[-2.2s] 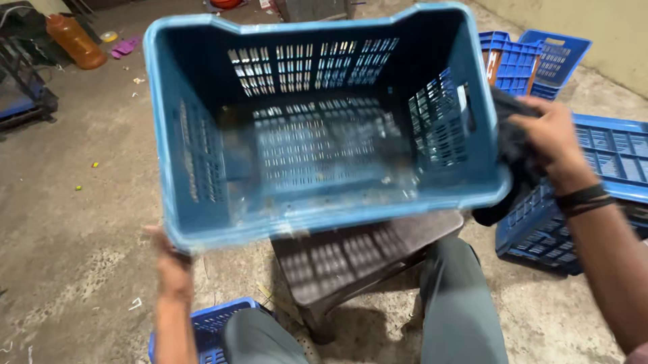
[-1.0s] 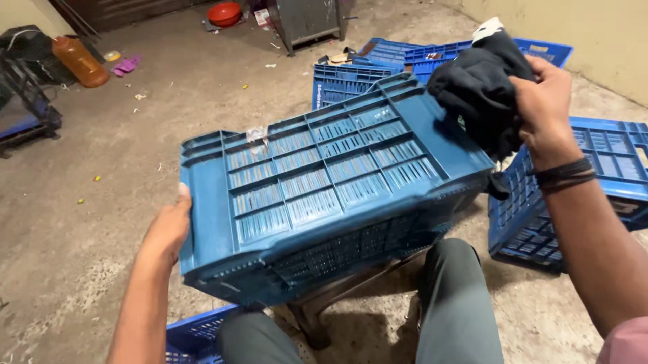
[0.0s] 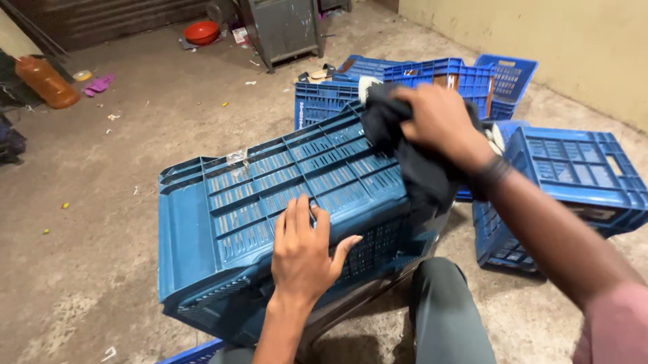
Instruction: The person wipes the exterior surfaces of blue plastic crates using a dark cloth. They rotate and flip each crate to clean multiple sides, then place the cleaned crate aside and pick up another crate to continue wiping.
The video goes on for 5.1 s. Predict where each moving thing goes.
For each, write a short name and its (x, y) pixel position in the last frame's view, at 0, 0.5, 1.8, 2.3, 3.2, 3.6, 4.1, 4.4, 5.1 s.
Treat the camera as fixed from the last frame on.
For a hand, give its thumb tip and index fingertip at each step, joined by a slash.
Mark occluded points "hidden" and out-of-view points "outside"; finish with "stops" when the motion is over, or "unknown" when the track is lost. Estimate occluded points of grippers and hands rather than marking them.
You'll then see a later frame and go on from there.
teal-blue plastic crate: (299, 212) (295, 216) (306, 220) (308, 222) (305, 230) (309, 234) (302, 224) (303, 232) (298, 230)
dark cloth with white print: (420, 147) (430, 162) (418, 146) (352, 146) (281, 172) (315, 174) (359, 149) (315, 146) (360, 169)
left hand: (357, 238)/(318, 213) (348, 225)/(315, 207) (265, 200)/(247, 183) (253, 195)/(236, 189) (214, 193)/(201, 196) (211, 194)/(188, 191) (180, 201)/(165, 206) (172, 200)/(161, 197) (151, 206)/(164, 211)
right hand: (405, 120)/(393, 96) (461, 161)/(418, 138) (413, 134)/(395, 105) (302, 157)/(297, 150) (224, 198)/(216, 173) (319, 168)/(292, 140) (369, 127)/(356, 101) (276, 160)/(262, 144) (383, 159)/(364, 127)

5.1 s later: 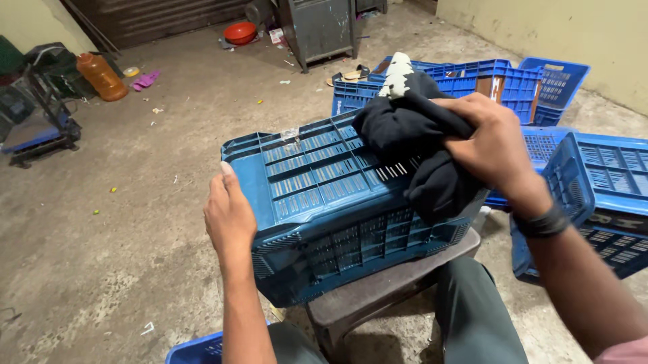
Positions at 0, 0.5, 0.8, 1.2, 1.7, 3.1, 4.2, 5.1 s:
teal-blue plastic crate: (349, 202) (362, 197) (368, 197) (375, 201) (361, 198) (357, 201) (353, 200) (351, 199)
dark cloth with white print: (420, 142) (295, 166) (275, 174) (291, 206) (272, 157) (412, 113) (408, 109) (409, 108)
left hand: (226, 167)/(230, 177) (248, 171)/(230, 173) (220, 172)/(227, 174) (202, 186)/(224, 170) (199, 186)/(204, 162) (287, 187)/(240, 167) (280, 202)/(249, 181) (282, 201)/(250, 181)
right hand: (444, 133)/(429, 101) (258, 169)/(243, 141) (281, 202)/(246, 190) (299, 225)/(264, 216) (251, 146)/(226, 141) (417, 89)/(416, 70) (411, 98)/(394, 88) (386, 102)/(379, 88)

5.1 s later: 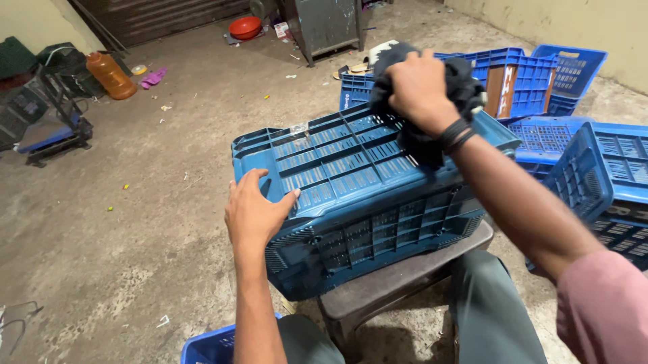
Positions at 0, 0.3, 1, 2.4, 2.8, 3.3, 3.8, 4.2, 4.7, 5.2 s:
teal-blue plastic crate: (364, 192) (378, 190) (363, 192) (383, 195) (368, 194) (363, 193) (375, 196) (387, 194) (368, 189) (367, 193)
dark cloth with white print: (423, 99) (321, 121) (389, 103) (320, 155) (362, 128) (446, 97) (354, 111) (321, 155) (493, 123) (401, 147)
left hand: (295, 194)/(264, 174) (296, 195)/(264, 175) (288, 190)/(258, 169) (285, 193)/(267, 186) (288, 192)/(268, 161) (284, 171)/(254, 154) (253, 150)/(240, 147) (235, 161)/(224, 163) (224, 162)/(236, 167) (237, 163)/(241, 166)
right hand: (400, 93)/(392, 80) (294, 141)/(279, 128) (399, 95)/(381, 78) (308, 148)/(276, 132) (387, 119)/(361, 91) (457, 87)/(451, 60) (320, 121)/(311, 114) (329, 181)/(296, 162) (509, 137)/(483, 106) (384, 183)/(355, 156)

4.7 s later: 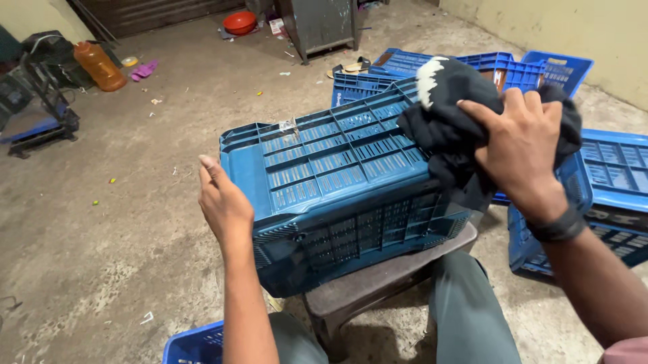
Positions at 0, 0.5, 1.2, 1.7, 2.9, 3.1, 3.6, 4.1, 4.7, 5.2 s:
dark cloth with white print: (471, 123) (380, 145) (273, 147) (340, 189) (332, 150) (410, 112) (430, 105) (299, 137) (412, 136) (361, 146)
left hand: (204, 156)/(217, 162) (217, 157)/(223, 161) (195, 170)/(186, 156) (185, 173)/(192, 164) (227, 156)/(236, 165) (224, 155)/(236, 166) (227, 154)/(226, 155) (231, 156)/(227, 155) (216, 158)/(205, 157) (217, 158)/(229, 166)
right hand: (486, 138)/(462, 107) (363, 181)/(334, 152) (245, 147)/(227, 136) (378, 192)/(331, 172) (338, 146)/(309, 127) (424, 102)/(402, 80) (433, 87)/(423, 65) (290, 158)/(260, 138) (442, 136)/(415, 101) (361, 155)/(337, 123)

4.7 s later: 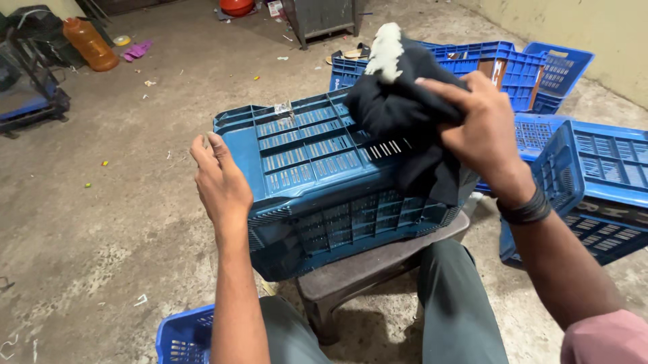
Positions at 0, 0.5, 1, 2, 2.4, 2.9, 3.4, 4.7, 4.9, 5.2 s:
teal-blue plastic crate: (344, 174) (345, 174) (355, 171) (353, 176) (339, 173) (340, 176) (356, 164) (365, 172) (365, 171) (371, 168)
dark cloth with white print: (415, 116) (364, 126) (272, 137) (362, 154) (410, 124) (384, 115) (276, 154) (274, 144) (266, 133) (277, 167)
left hand: (213, 134)/(201, 134) (214, 134)/(226, 144) (167, 150)/(179, 132) (178, 146)/(173, 143) (187, 145)/(179, 140) (199, 139)/(197, 134) (191, 140)/(199, 129) (193, 148)/(196, 138) (193, 145)/(189, 132) (182, 148)/(176, 136)
right hand: (446, 117)/(421, 79) (363, 135)/(339, 101) (241, 156)/(216, 146) (384, 178)/(347, 162) (419, 126)/(400, 98) (408, 112)/(386, 83) (294, 164)/(252, 150) (266, 129)/(233, 120) (260, 119)/(233, 110) (277, 169)/(243, 167)

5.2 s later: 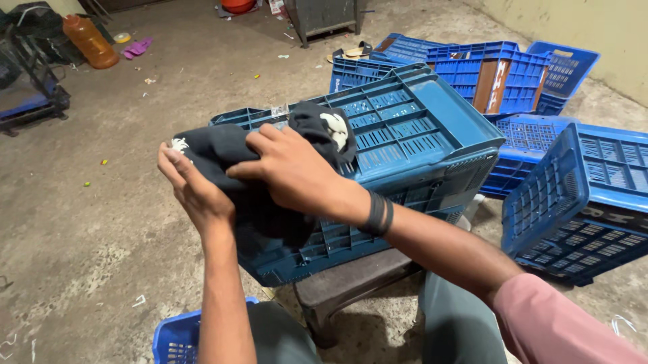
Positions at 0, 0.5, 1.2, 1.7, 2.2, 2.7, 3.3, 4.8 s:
teal-blue plastic crate: (364, 174) (360, 173) (357, 173) (344, 172) (344, 172) (349, 175) (346, 171) (332, 180)
dark cloth with white print: (268, 172) (254, 135) (279, 158) (450, 158) (563, 209) (502, 208) (536, 207) (570, 267)
left hand: (168, 153)/(163, 139) (190, 145)/(181, 133) (171, 147)/(169, 140) (176, 143)/(181, 143) (154, 234)/(169, 213) (225, 259)/(238, 243) (274, 238)/(290, 206) (348, 219)/(335, 214)
right hand: (268, 174)/(232, 171) (237, 123)/(216, 112) (299, 160)/(259, 146) (492, 178)/(462, 149) (592, 206)/(609, 183) (515, 190)/(515, 167) (581, 219)/(576, 186) (621, 278)/(605, 246)

